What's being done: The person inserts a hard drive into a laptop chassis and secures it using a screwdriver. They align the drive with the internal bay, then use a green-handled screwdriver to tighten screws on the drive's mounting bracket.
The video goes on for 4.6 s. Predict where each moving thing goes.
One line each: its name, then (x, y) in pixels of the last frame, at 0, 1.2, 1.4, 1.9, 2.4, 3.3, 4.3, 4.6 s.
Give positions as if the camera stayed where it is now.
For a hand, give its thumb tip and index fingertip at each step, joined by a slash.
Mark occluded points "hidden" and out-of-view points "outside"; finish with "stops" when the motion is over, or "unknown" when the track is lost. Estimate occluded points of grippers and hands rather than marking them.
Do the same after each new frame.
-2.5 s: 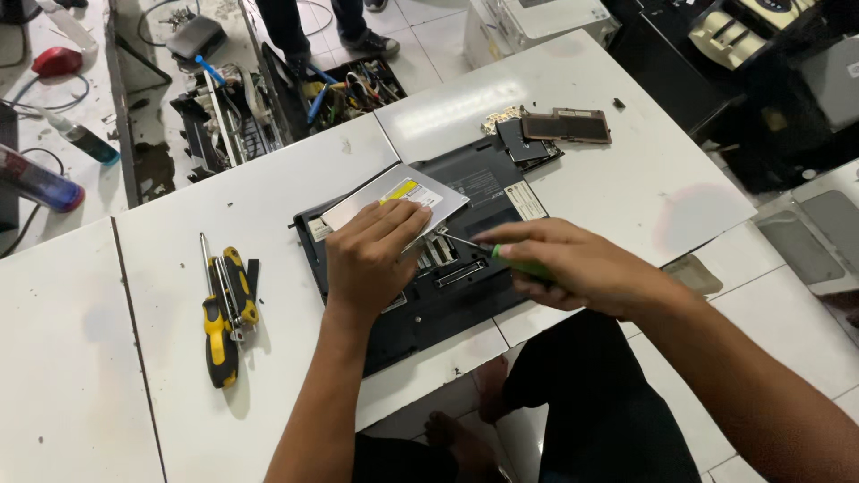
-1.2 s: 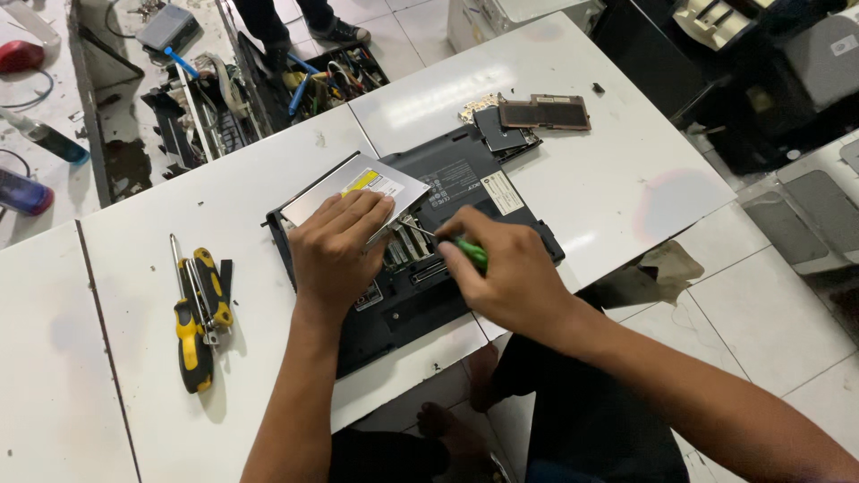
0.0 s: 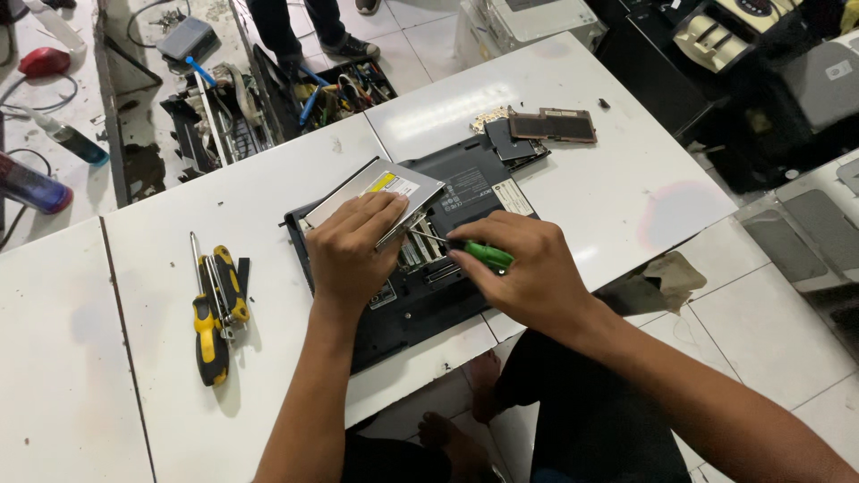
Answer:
silver laptop drive with yellow label: (378, 195) (371, 196) (371, 193) (396, 208) (385, 202) (440, 216) (419, 213) (417, 212)
green-handled screwdriver: (467, 247) (450, 253) (451, 237) (497, 209) (476, 198) (483, 189) (481, 232) (489, 252)
left hand: (409, 220)/(407, 201) (404, 217)/(406, 197) (405, 214)/(409, 199) (405, 216)/(385, 201) (305, 187)/(333, 177) (438, 248)/(440, 216) (433, 247)/(432, 223) (434, 245)/(429, 224)
right hand: (451, 252)/(447, 236) (438, 247)/(436, 245) (448, 234)/(439, 229) (492, 214)/(484, 187) (451, 208)/(458, 224) (453, 187)/(449, 195) (483, 225)/(460, 256) (464, 251)/(452, 232)

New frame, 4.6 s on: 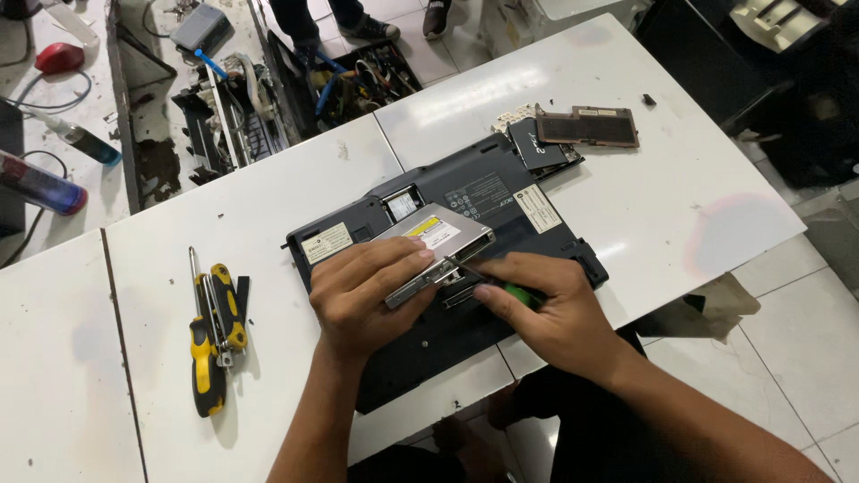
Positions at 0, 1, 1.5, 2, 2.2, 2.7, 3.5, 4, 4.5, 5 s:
silver laptop drive with yellow label: (424, 241) (404, 228) (406, 229) (404, 229) (404, 228) (414, 224) stops
green-handled screwdriver: (507, 288) (510, 301) (508, 301) (504, 297) (499, 297) (507, 285) (514, 283) (517, 282) (510, 287) (524, 277)
left hand: (444, 277)/(437, 257) (429, 273)/(434, 254) (434, 267)/(427, 251) (426, 261)/(429, 258) (425, 262)/(421, 263) (438, 268)/(423, 251) stops
right hand: (478, 286)/(464, 263) (496, 300)/(477, 280) (504, 313)/(504, 292) (510, 310)/(508, 291) (493, 319)/(504, 297) (500, 306)/(513, 283) (505, 304)/(525, 282) (509, 300)/(532, 282) (511, 302)/(524, 296) (543, 278)/(546, 259)

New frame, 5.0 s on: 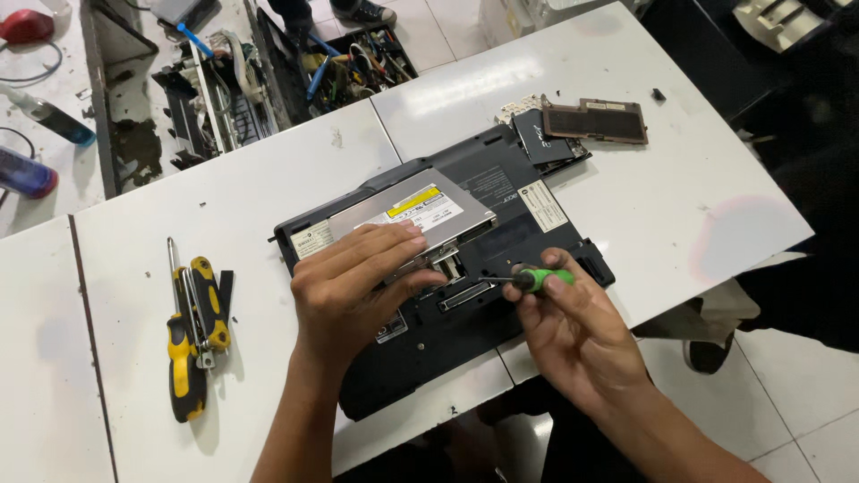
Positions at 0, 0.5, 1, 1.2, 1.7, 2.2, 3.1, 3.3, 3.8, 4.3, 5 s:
green-handled screwdriver: (529, 280) (509, 296) (508, 297) (508, 297) (510, 293) (508, 294) (496, 294) (493, 289) (511, 303) (497, 301) (504, 295)
left hand: (446, 273)/(423, 247) (436, 271)/(424, 245) (440, 267)/(424, 243) (438, 266)/(424, 244) (440, 263)/(425, 238) (437, 258)/(426, 234) (442, 253)/(425, 226) (437, 247)/(430, 223) (427, 244)/(440, 234) stops
right hand: (550, 282)/(552, 262) (519, 315)/(548, 305) (513, 318)/(536, 319) (512, 317)/(536, 315) (516, 312)/(542, 311) (511, 313)/(538, 314) (507, 306)/(508, 312) (506, 307)/(490, 280) (516, 310)/(494, 273) (496, 314)/(481, 275) (502, 302)/(484, 268)

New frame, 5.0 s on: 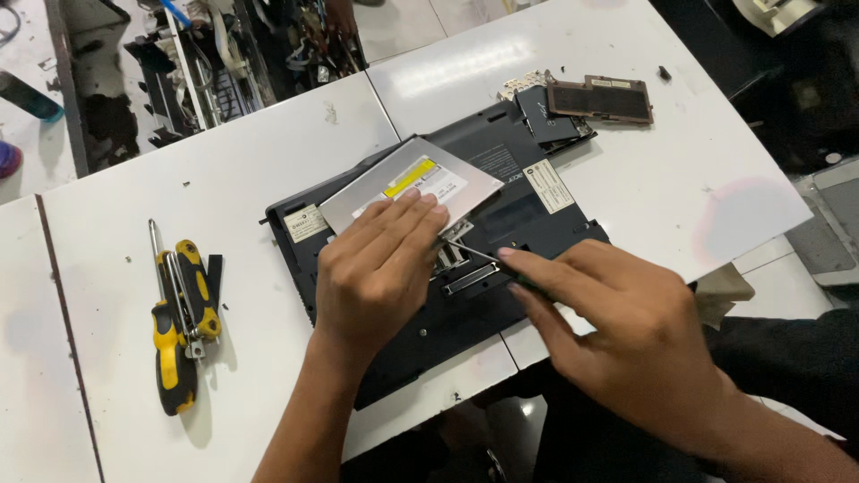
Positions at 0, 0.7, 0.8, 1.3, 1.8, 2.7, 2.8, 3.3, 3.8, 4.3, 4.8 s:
green-handled screwdriver: (521, 276) (509, 274) (506, 271) (511, 272) (521, 261) (508, 274) (508, 269) (515, 258) (498, 265) (517, 269) (507, 261)
right hand: (518, 284)/(501, 248) (506, 283)/(498, 257) (504, 281)/(498, 259) (505, 279)/(494, 263) (499, 272)/(509, 218) (469, 277)/(490, 263) (472, 268)/(489, 264) (509, 265)/(549, 254) (496, 270)/(496, 253) (497, 263)/(515, 250) (493, 264)/(497, 247)

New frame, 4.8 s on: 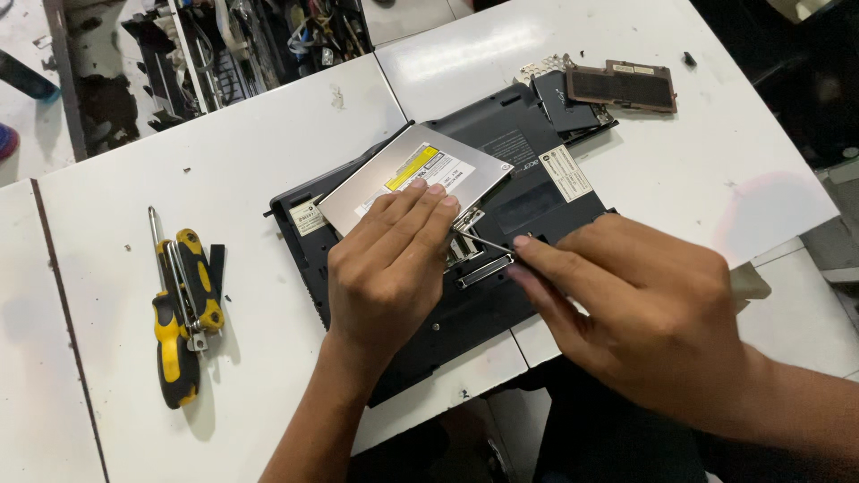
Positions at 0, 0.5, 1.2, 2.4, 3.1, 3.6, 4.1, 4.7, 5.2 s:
green-handled screwdriver: (530, 262) (548, 262) (547, 275) (552, 274) (561, 262) (551, 265) (556, 250) (556, 269) (550, 274)
right hand: (515, 264)/(520, 246) (527, 265)/(539, 226) (524, 274)/(544, 267) (539, 289)/(584, 283) (558, 267)/(558, 231) (552, 274)/(560, 272) (553, 266)/(562, 228) (550, 284)/(563, 267) (541, 294)/(584, 278)

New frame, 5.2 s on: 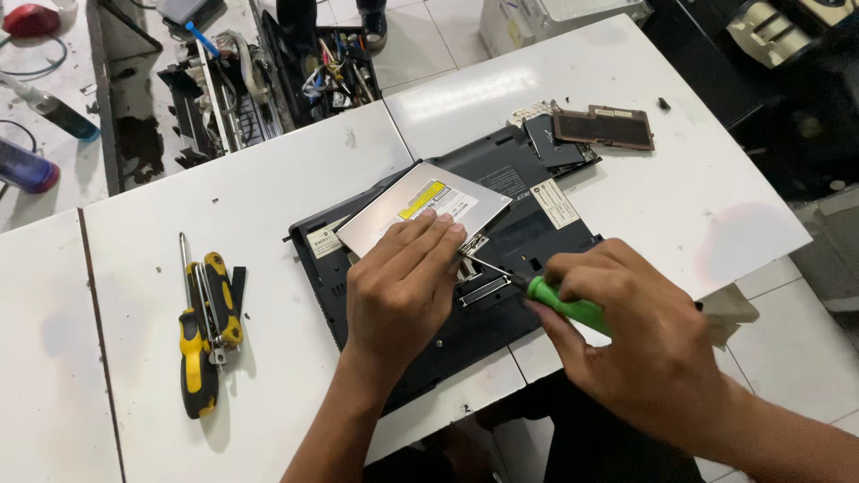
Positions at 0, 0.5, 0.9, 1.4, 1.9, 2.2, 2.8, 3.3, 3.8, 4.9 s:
green-handled screwdriver: (536, 288) (540, 280) (542, 283) (543, 281) (545, 280) (541, 284) (544, 283) (545, 283) (563, 270) (472, 261)
right hand: (529, 307)/(563, 291) (541, 300)/(565, 270) (544, 296)/(569, 266) (545, 291)/(564, 256) (542, 288)/(554, 259) (536, 297)/(553, 270) (529, 303)/(554, 267) (536, 296)/(563, 272) (555, 283)/(545, 254) (466, 258)/(468, 250)

